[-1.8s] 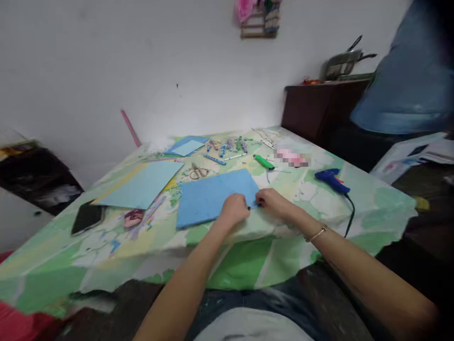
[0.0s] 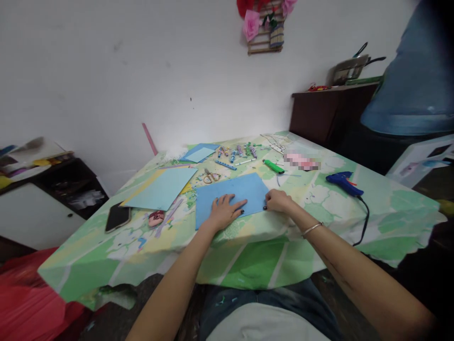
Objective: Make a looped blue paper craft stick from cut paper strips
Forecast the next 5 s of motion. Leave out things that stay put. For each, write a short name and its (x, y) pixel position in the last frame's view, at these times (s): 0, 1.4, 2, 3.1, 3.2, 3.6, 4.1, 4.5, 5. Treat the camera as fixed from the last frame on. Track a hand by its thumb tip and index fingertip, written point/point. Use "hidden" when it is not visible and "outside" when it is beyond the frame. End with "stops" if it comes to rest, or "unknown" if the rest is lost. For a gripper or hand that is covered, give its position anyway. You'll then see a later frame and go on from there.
left hand: (240, 211)/(244, 202) (219, 223)/(225, 212) (196, 229)/(208, 217) (240, 246)/(234, 222) (240, 245)/(234, 222) (241, 248)/(236, 221) (241, 245)/(241, 217) (237, 248)/(239, 218) (224, 246)/(226, 220)
right hand: (265, 203)/(269, 202) (265, 205)/(256, 196) (272, 206)/(260, 195) (236, 240)/(231, 223) (238, 238)/(232, 222) (244, 242)/(244, 215) (247, 242)/(244, 215) (248, 241)/(247, 214) (260, 238)/(259, 210)

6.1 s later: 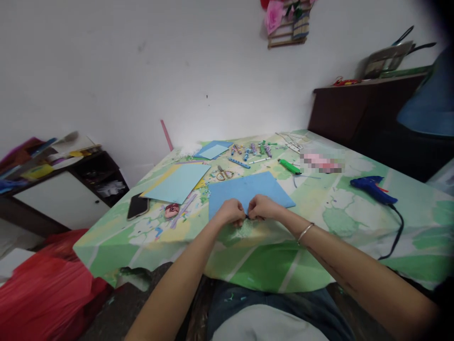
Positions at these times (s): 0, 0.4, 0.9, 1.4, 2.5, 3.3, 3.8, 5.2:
left hand: (244, 217)/(245, 218) (246, 216)/(242, 219) (242, 219)/(239, 221) (234, 220)/(231, 221) (219, 223)/(214, 225) (214, 225)/(205, 225) (210, 225)/(203, 226) (234, 217)/(246, 212)
right hand: (250, 216)/(249, 217) (250, 215)/(253, 214) (255, 213)/(259, 212) (262, 212)/(267, 211) (280, 208)/(286, 207) (294, 204)/(302, 202) (297, 204)/(302, 203) (293, 203)/(297, 202)

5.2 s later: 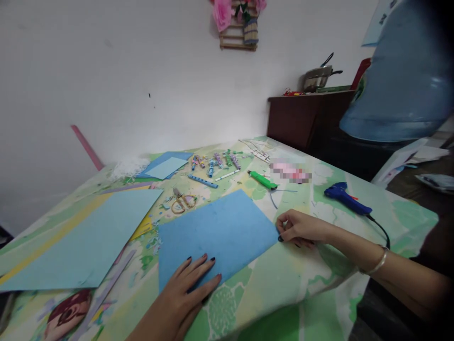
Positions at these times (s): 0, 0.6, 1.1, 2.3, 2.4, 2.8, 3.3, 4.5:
green utility knife: (262, 180) (262, 181) (266, 152) (376, 302) (377, 301) (350, 284) (349, 263) (338, 250)
left hand: (202, 294)/(221, 275) (199, 293)/(219, 277) (196, 293)/(219, 278) (211, 300)/(229, 288) (212, 299)/(227, 286) (236, 281)/(245, 261) (265, 271)/(282, 259) (264, 270)/(281, 261)
right hand: (281, 239)/(285, 236) (270, 192)/(271, 189) (273, 167)/(272, 163) (409, 324)/(381, 312) (403, 317)/(384, 316) (385, 325)/(360, 279) (385, 291)/(354, 259) (375, 270)/(343, 243)

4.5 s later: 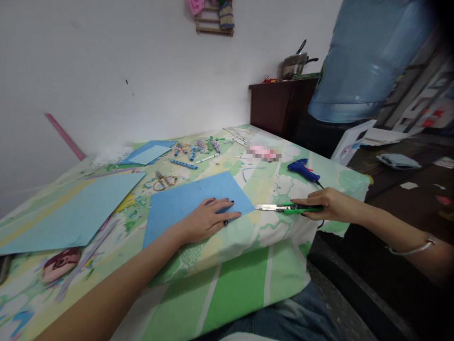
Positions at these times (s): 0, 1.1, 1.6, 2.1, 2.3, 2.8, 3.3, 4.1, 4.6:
green utility knife: (289, 208) (288, 209) (285, 208) (281, 209) (280, 211) (280, 211) (280, 211) (275, 212) (267, 214)
right hand: (306, 214)/(289, 200) (302, 214)/(287, 203) (301, 214)/(284, 203) (295, 214)/(279, 204) (293, 215)/(278, 204) (292, 216)/(277, 205) (292, 215)/(277, 205) (288, 216)/(273, 206) (279, 219)/(264, 208)

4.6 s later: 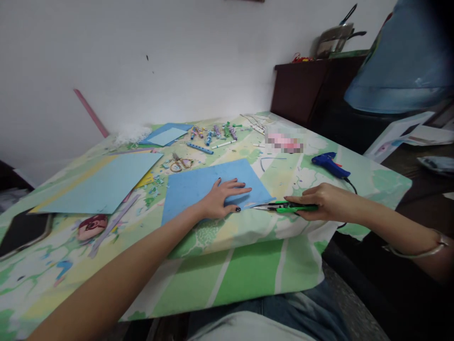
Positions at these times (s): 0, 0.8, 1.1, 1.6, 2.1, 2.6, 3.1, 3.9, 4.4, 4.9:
blue paper sheet: (215, 190) hidden hidden hidden (220, 190) hidden hidden (224, 183) (233, 173) (232, 174)
green utility knife: (287, 207) (286, 207) (276, 209) (267, 210) (265, 212) (259, 213) (246, 215) (276, 194) (278, 191) (274, 192)
right hand: (300, 213)/(284, 200) (299, 213)/(283, 200) (290, 214)/(273, 201) (281, 217)/(269, 208) (279, 217)/(267, 210) (272, 219)/(262, 209) (257, 221)/(248, 211) (292, 197)/(282, 187) (295, 192)/(276, 184) (289, 189)/(271, 185)

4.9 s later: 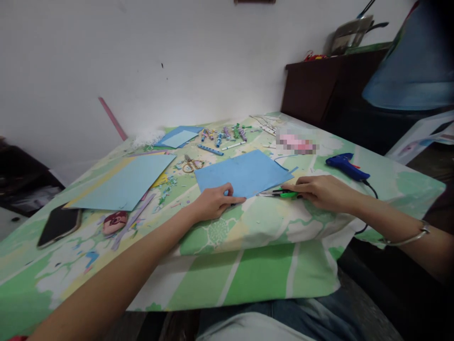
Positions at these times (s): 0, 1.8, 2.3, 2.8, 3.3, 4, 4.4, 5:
blue paper sheet: (242, 175) (240, 178) (241, 178) (243, 179) (245, 179) (249, 181) (254, 181) (253, 181)
green utility knife: (285, 194) (275, 197) (263, 200) (263, 201) (254, 205) (253, 208) (257, 208) (266, 208)
left hand: (230, 202)/(246, 200) (204, 211)/(222, 213) (205, 211)/(222, 213) (206, 211)/(220, 214) (206, 210)/(220, 214) (205, 211)/(218, 215) (225, 206)/(236, 194) (213, 218)/(231, 200)
right hand: (301, 192)/(282, 187) (290, 193)/(271, 190) (277, 197)/(257, 193) (278, 199)/(259, 195) (268, 202)/(251, 198) (272, 207)/(248, 202) (277, 209)/(251, 204) (287, 209)/(261, 206)

